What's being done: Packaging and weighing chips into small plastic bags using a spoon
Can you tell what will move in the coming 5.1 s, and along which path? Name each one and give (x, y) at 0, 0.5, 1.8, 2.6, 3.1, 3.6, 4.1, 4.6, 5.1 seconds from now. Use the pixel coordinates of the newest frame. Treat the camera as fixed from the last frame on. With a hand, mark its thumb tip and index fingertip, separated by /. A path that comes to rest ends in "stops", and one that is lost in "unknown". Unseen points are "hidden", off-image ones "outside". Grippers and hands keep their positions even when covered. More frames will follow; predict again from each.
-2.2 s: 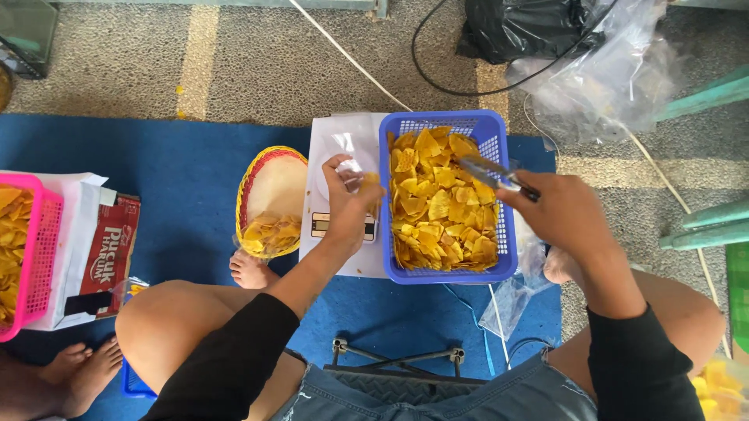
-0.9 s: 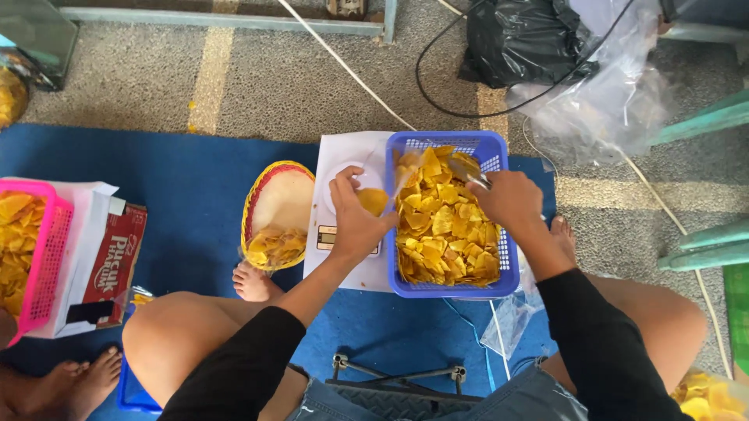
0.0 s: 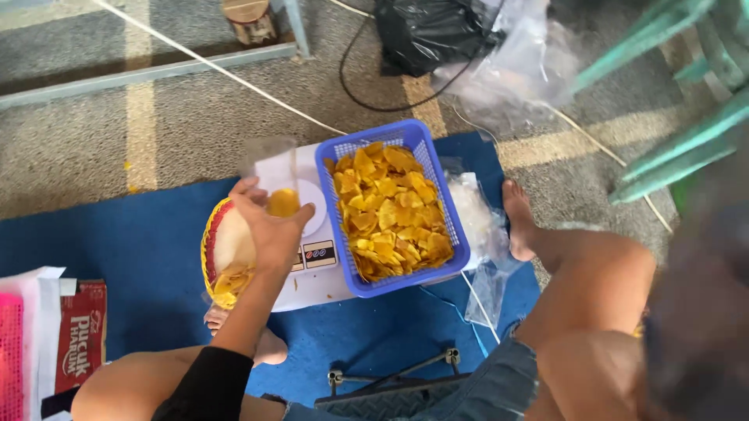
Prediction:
small clear plastic bag: (275, 179) (268, 183) (303, 188) (333, 204) (349, 208) (350, 209) (362, 218) (316, 194) (314, 183)
metal tongs: hidden hidden (397, 172) (434, 190) (424, 203) (411, 213) (402, 217) (438, 181) (437, 213)
yellow chip: hidden hidden hidden (369, 184) (365, 208) (345, 217) (346, 227) hidden hidden
left hand: (310, 207)/(251, 182) (304, 205)/(242, 185) (315, 222)/(280, 189) (323, 237)/(309, 199) (337, 230)/(325, 197) (354, 236)/(319, 175) (341, 214)/(346, 209) (256, 188)/(295, 188) (245, 182)/(286, 181)

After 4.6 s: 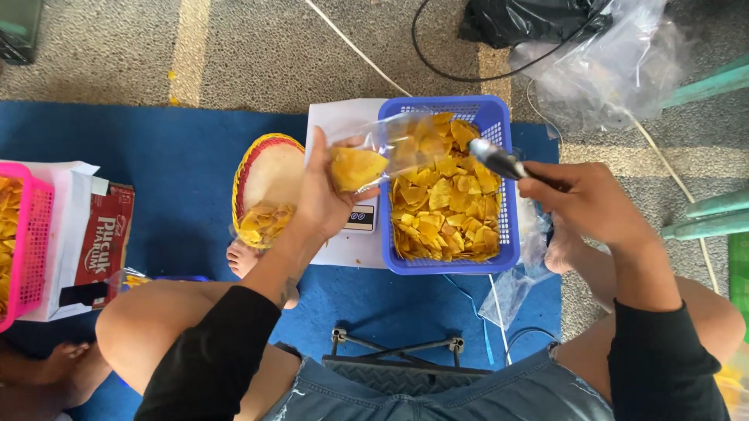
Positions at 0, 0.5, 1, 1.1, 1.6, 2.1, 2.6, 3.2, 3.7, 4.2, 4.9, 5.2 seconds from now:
small clear plastic bag: (382, 154) (384, 143) (379, 141) (379, 142) (384, 150) (390, 151) (405, 163) (424, 186) (398, 154) (385, 148) (385, 133) (385, 139)
metal tongs: (520, 173) (497, 204) (492, 210) (498, 204) (515, 197) (559, 177) (520, 197) (478, 208) (517, 191) (491, 199) (489, 189) (506, 184)
large yellow chip: hidden hidden hidden hidden (467, 181) (475, 123) (437, 165) (409, 187) hidden hidden hidden hidden
left hand: (321, 132)/(360, 142) (313, 123)/(353, 132) (317, 127)/(343, 134) (326, 130)/(345, 135) (347, 142)/(350, 140) (358, 156)/(357, 144) (378, 167)/(376, 149) (404, 192)/(400, 163) (367, 155)/(369, 145) (312, 120)/(357, 134) (326, 126)/(352, 128) (365, 151)/(353, 133)
right hand: (522, 190)/(514, 174) (492, 223)/(505, 200) (489, 221)/(502, 216) (497, 214)/(513, 212) (508, 201)/(515, 198) (556, 180)/(544, 191) (519, 203)/(516, 224) (492, 216)/(482, 205) (525, 199)/(513, 187) (494, 217)/(500, 189) (494, 202)/(495, 183) (498, 191)/(505, 183)

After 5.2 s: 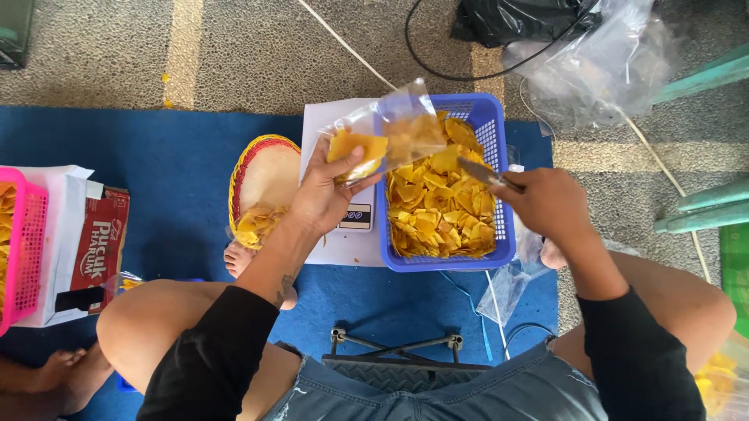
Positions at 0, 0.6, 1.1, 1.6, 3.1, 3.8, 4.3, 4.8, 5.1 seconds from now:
small clear plastic bag: (382, 137) (402, 155) (425, 182) (403, 157) (379, 145) stops
metal tongs: (501, 180) (498, 188) (476, 205) (496, 185) (502, 200) (499, 209) (483, 196) (487, 200) (485, 192)
yellow chip: (446, 159) (435, 156) (415, 179) hidden hidden hidden hidden hidden hidden
left hand: (362, 149)/(349, 131) (367, 146)/(366, 149) (405, 184)/(397, 164) (382, 163)/(380, 150) (319, 123)/(351, 143) stops
right hand: (493, 188)/(501, 180) (502, 195)/(496, 207) (487, 209)/(482, 199) (509, 194)/(502, 186) (496, 212)/(510, 205) (514, 215)/(522, 214) (482, 210)/(500, 188) (482, 215)/(503, 199) (475, 200)/(490, 191)

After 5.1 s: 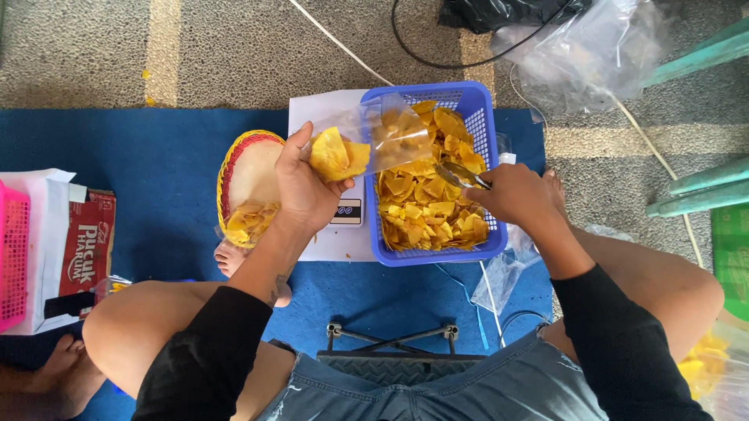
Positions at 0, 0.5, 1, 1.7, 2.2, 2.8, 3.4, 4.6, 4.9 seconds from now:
small clear plastic bag: (367, 140) (365, 140) (366, 140) (369, 137) (379, 138) (405, 163) (362, 125) stops
metal tongs: (475, 182) (463, 180) (480, 182) (488, 168) (519, 160) (460, 181) (478, 179) (489, 169) (497, 175)
yellow chip: hidden hidden hidden (432, 155) (442, 118) (396, 165) hidden hidden hidden
yellow chip: hidden hidden hidden hidden hidden hidden hidden (429, 144) (442, 156)
left hand: (305, 122)/(339, 136) (301, 123)/(335, 138) (306, 125)/(336, 137) (313, 130)/(332, 136) (332, 139)/(346, 137) (386, 167)/(387, 154) (335, 132)/(339, 130) (330, 135)/(331, 127) (330, 139)/(331, 127)
right hand: (464, 191)/(480, 182) (458, 184)/(466, 179) (473, 194)/(485, 185) (492, 176)/(492, 168) (514, 165)/(500, 155) (468, 189)/(460, 174) (470, 192)/(481, 185) (494, 180)/(496, 174) (504, 187)/(504, 194)

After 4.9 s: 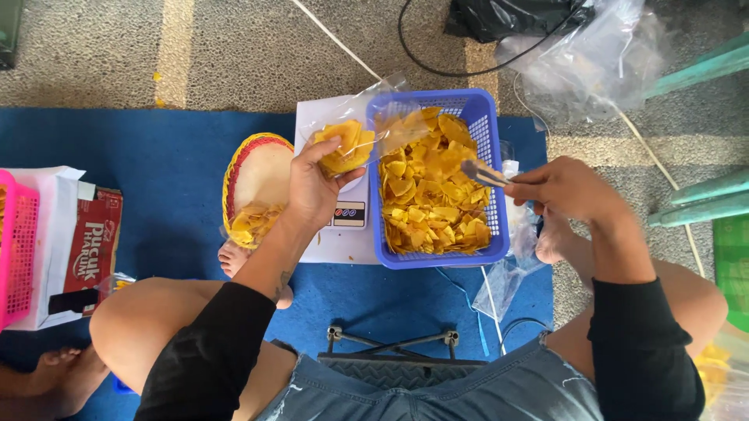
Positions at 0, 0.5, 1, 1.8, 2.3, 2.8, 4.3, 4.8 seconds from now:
small clear plastic bag: (366, 132) (368, 133) (383, 145) (400, 159) (413, 176) (412, 176) (370, 129) (363, 128)
metal tongs: (501, 180) (497, 185) (523, 173) (489, 189) (474, 195) (472, 196) (453, 187) (455, 179)
yellow chip: (447, 161) (446, 169) (454, 124) (421, 164) (407, 179) (404, 179) hidden hidden
left hand: (339, 142)/(339, 130) (339, 141)/(339, 129) (356, 155)/(355, 139) (373, 165)/(374, 148) (397, 178)/(394, 159) (398, 180)/(390, 159) (344, 136)/(343, 132) (338, 134)/(333, 131)
right hand: (508, 192)/(508, 200) (500, 195)/(502, 200) (521, 177)/(512, 183) (495, 199)/(484, 203) (484, 205)/(471, 192) (481, 203)/(470, 192) (450, 190)/(456, 193) (457, 183)/(461, 180)

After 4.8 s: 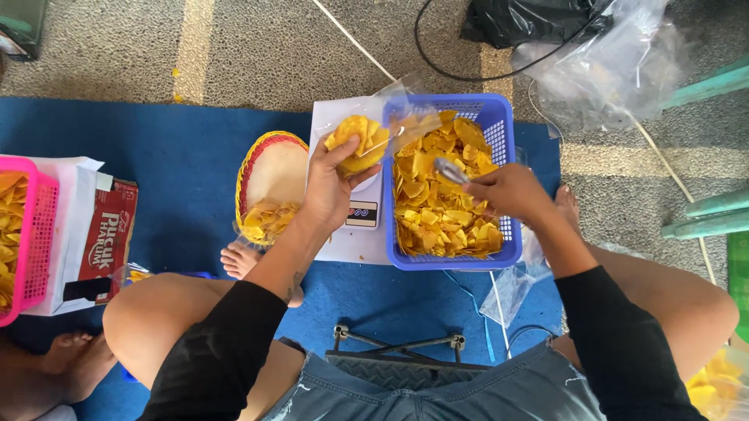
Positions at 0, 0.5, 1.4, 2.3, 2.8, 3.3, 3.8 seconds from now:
small clear plastic bag: (380, 129) (403, 143) (429, 169) (382, 123) (380, 123) (384, 128) (412, 147)
metal tongs: (468, 182) (549, 179) (490, 196) (467, 222) (462, 214) (493, 177) (530, 183)
yellow chip: (425, 164) (472, 129) (420, 171) hidden hidden hidden hidden
yellow chip: hidden hidden hidden hidden hidden (442, 149) (459, 145)
left hand: (356, 134)/(350, 130) (382, 148)/(370, 139) (420, 173)/(407, 152) (356, 125)/(349, 123) (353, 127)/(347, 124) (360, 131)/(352, 125) (389, 150)/(380, 140)
right hand: (470, 187)/(474, 184) (539, 177)/(533, 192) (499, 204)/(487, 193) (450, 209)/(457, 228) (441, 200)/(451, 218) (495, 187)/(493, 185) (527, 189)/(520, 202)

